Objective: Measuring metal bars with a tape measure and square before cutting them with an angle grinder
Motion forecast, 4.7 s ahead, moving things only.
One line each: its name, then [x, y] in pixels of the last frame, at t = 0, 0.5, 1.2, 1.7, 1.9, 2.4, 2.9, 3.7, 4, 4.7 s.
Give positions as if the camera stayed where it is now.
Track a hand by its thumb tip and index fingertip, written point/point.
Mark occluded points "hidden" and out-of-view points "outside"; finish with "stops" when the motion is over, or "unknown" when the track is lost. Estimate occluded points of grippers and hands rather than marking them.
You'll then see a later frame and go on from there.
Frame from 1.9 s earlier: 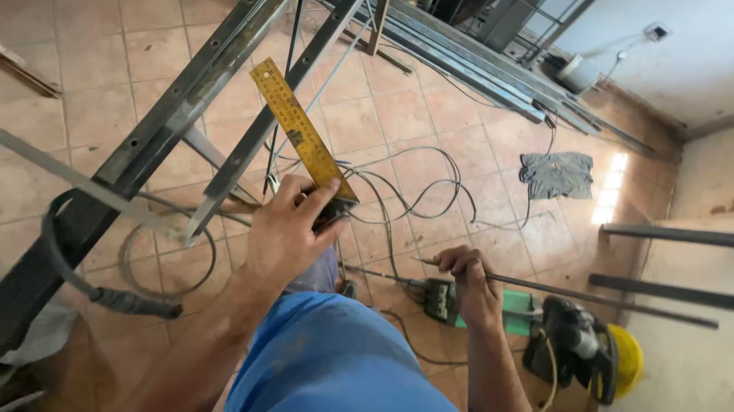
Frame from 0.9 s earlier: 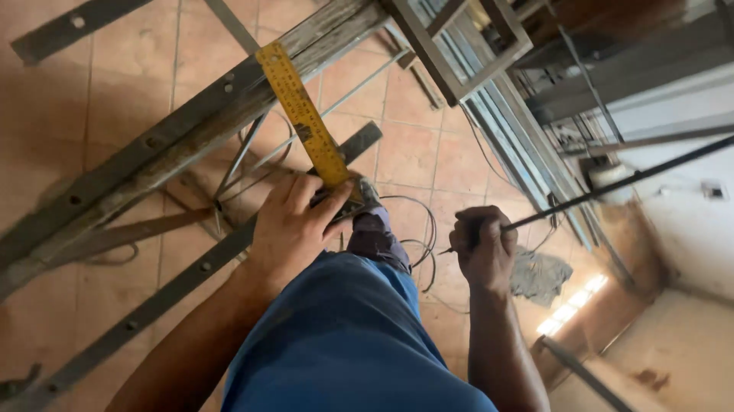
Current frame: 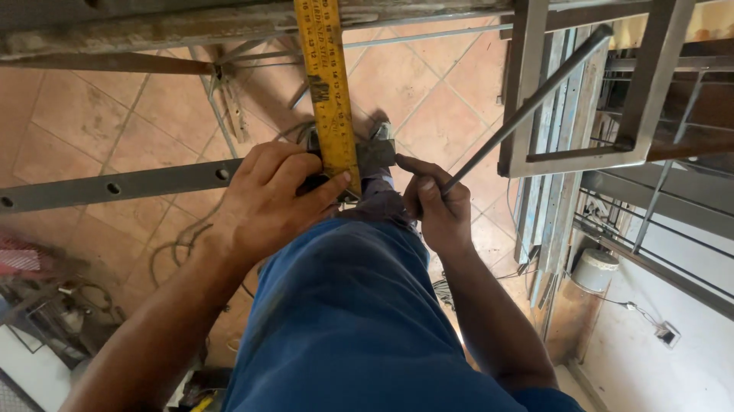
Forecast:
yellow try square: [329, 103] [289, 100] [259, 107] [275, 106] [270, 97] [272, 82] [271, 86] [273, 92] [285, 106] [282, 105]
long pointed metal scriber rod: [514, 124] [491, 105] [453, 117] [458, 134] [457, 133] [470, 118] [480, 99] [465, 116] [470, 141] [458, 151]
dark flat steel bar with holes: [189, 179] [171, 178] [149, 184] [150, 185] [147, 180] [146, 183] [150, 184] [144, 186] [158, 184] [169, 184]
left hand: [342, 200]/[341, 182] [295, 184]/[302, 174] [270, 167]/[262, 165] [284, 180]/[281, 178] [282, 176]/[278, 180] [279, 179]/[283, 178] [271, 181]/[276, 178] [283, 179]/[280, 170] [293, 211]/[287, 160] [285, 213]/[283, 160]
right hand: [424, 176]/[400, 161] [400, 173]/[374, 161] [368, 193]/[349, 170] [367, 195]/[348, 172] [367, 191]/[349, 171] [372, 175]/[351, 159] [380, 161]/[357, 150] [369, 182]/[346, 170] [372, 195]/[351, 186] [362, 208]/[348, 188]

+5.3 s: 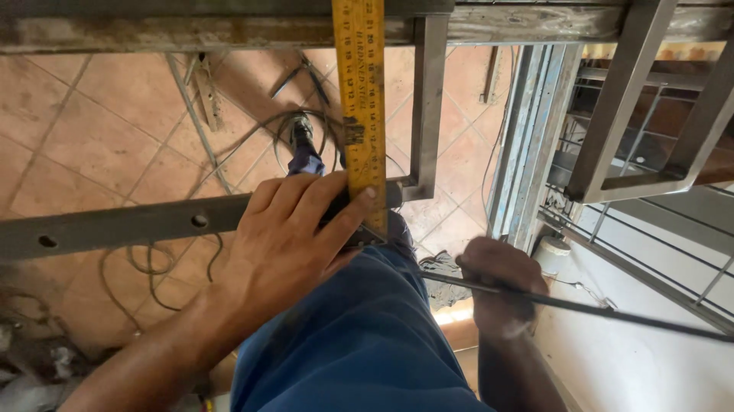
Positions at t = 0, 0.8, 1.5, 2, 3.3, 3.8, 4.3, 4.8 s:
yellow try square: [362, 120] [354, 118] [357, 115] [288, 394] outside outside [165, 266] [342, 156]
long pointed metal scriber rod: [573, 307] [502, 283] [551, 325] outside outside outside outside [516, 351]
dark flat steel bar with holes: [195, 219] [167, 232] [127, 198] stops
left hand: [353, 244]/[366, 193] [373, 237]/[369, 194] [364, 252]/[365, 228] outside outside outside [220, 401]/[220, 381] [361, 273]/[367, 265]
right hand: [493, 273]/[469, 263] [478, 271]/[471, 249] [525, 291]/[475, 267] outside/[351, 349] outside outside [367, 401]/[370, 317] [459, 272]/[452, 260]

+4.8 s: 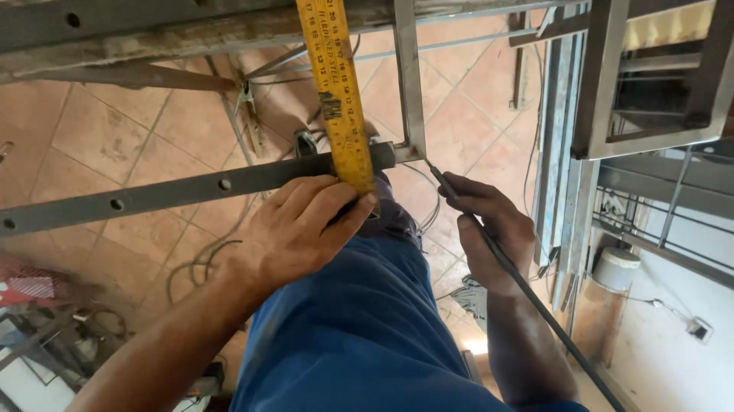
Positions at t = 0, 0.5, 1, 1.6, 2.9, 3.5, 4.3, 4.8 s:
yellow try square: [338, 101] [353, 86] [354, 80] [317, 116] outside outside outside outside
long pointed metal scriber rod: [525, 286] [523, 246] [523, 227] [548, 232] outside outside outside outside
dark flat steel bar with holes: [195, 190] [195, 190] [195, 190] [195, 190] [195, 190] [195, 190] [132, 182] [99, 196]
left hand: [364, 209]/[369, 201] [370, 179]/[378, 175] [379, 169]/[380, 166] [330, 255]/[322, 214] outside outside outside outside
right hand: [462, 214]/[453, 202] [481, 208]/[471, 199] [489, 199]/[473, 196] [552, 217]/[493, 182] outside outside outside outside

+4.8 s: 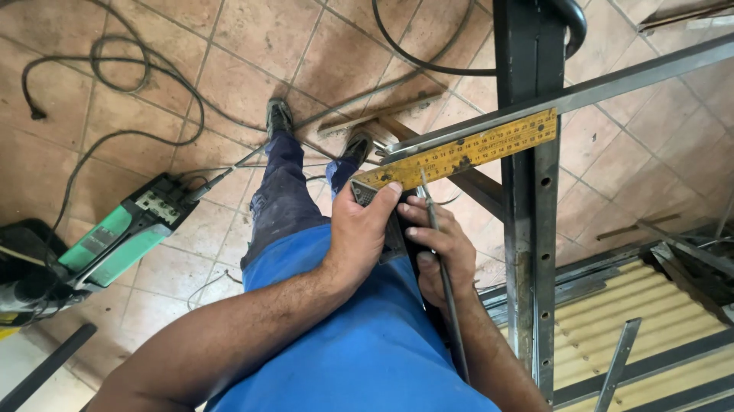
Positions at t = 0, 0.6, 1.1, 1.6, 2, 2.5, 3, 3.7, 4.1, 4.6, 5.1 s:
yellow try square: [450, 158] [452, 155] [451, 154] [451, 153] [450, 153] [448, 153] [443, 155] [414, 168] stops
long pointed metal scriber rod: [446, 280] [434, 268] [432, 266] [430, 269] [427, 271] [428, 269] [485, 252] [538, 133] [541, 100] [551, 144] [542, 140]
dark flat steel bar with holes: [422, 286] [431, 314] [431, 314] [430, 315] [425, 307] [430, 315] [431, 293] stops
left hand: [394, 182]/[388, 173] [398, 181]/[391, 178] [398, 176]/[387, 183] [396, 172]/[386, 184] [390, 174]/[382, 187] stops
right hand: [423, 258]/[408, 232] [395, 235]/[402, 233] [394, 235]/[401, 233] [395, 234]/[396, 232] [394, 233]/[394, 231] [394, 233]/[393, 231] [453, 223]/[462, 177] [425, 140]/[415, 152] [418, 128]/[415, 148] [447, 150]/[438, 149] [420, 152]/[414, 151]

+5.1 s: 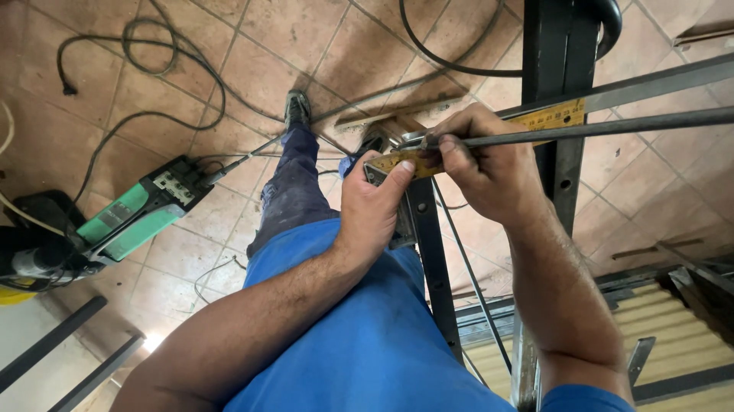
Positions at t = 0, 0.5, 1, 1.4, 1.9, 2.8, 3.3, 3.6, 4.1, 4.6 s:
yellow try square: [434, 157] [452, 151] [447, 157] [488, 316] outside outside outside outside outside [499, 408]
long pointed metal scriber rod: [568, 132] [614, 116] [715, 316] outside outside outside outside outside outside outside
left hand: [410, 161]/[396, 173] [407, 164]/[399, 169] [387, 174]/[385, 160] [434, 299]/[437, 289] outside outside outside outside outside outside
right hand: [439, 138]/[432, 137] [518, 112]/[503, 115] [635, 298]/[607, 299] outside outside outside outside outside outside outside

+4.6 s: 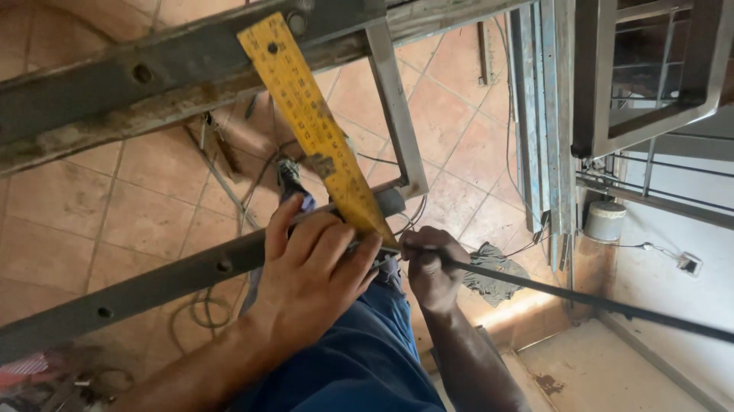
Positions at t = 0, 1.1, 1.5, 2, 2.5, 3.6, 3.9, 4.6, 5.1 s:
yellow try square: [319, 137] [339, 128] [332, 117] [331, 122] [336, 124] [339, 121] [339, 121] [342, 128] [343, 127]
long pointed metal scriber rod: [562, 293] [534, 301] [499, 292] [487, 285] [479, 281] [523, 312] [534, 319] [512, 329] [508, 339]
left hand: [375, 258]/[375, 240] [379, 233]/[392, 232] [388, 237]/[397, 219] [387, 246]/[386, 222] [385, 245]/[388, 221] [381, 250]/[386, 214] [374, 255]/[384, 217] stops
right hand: [429, 259]/[409, 245] [502, 293]/[456, 251] [480, 280]/[474, 266] [440, 271]/[458, 250] [439, 273]/[453, 252] [440, 247]/[451, 242] [441, 245]/[439, 250] [432, 254]/[433, 249] [432, 257]/[430, 254]

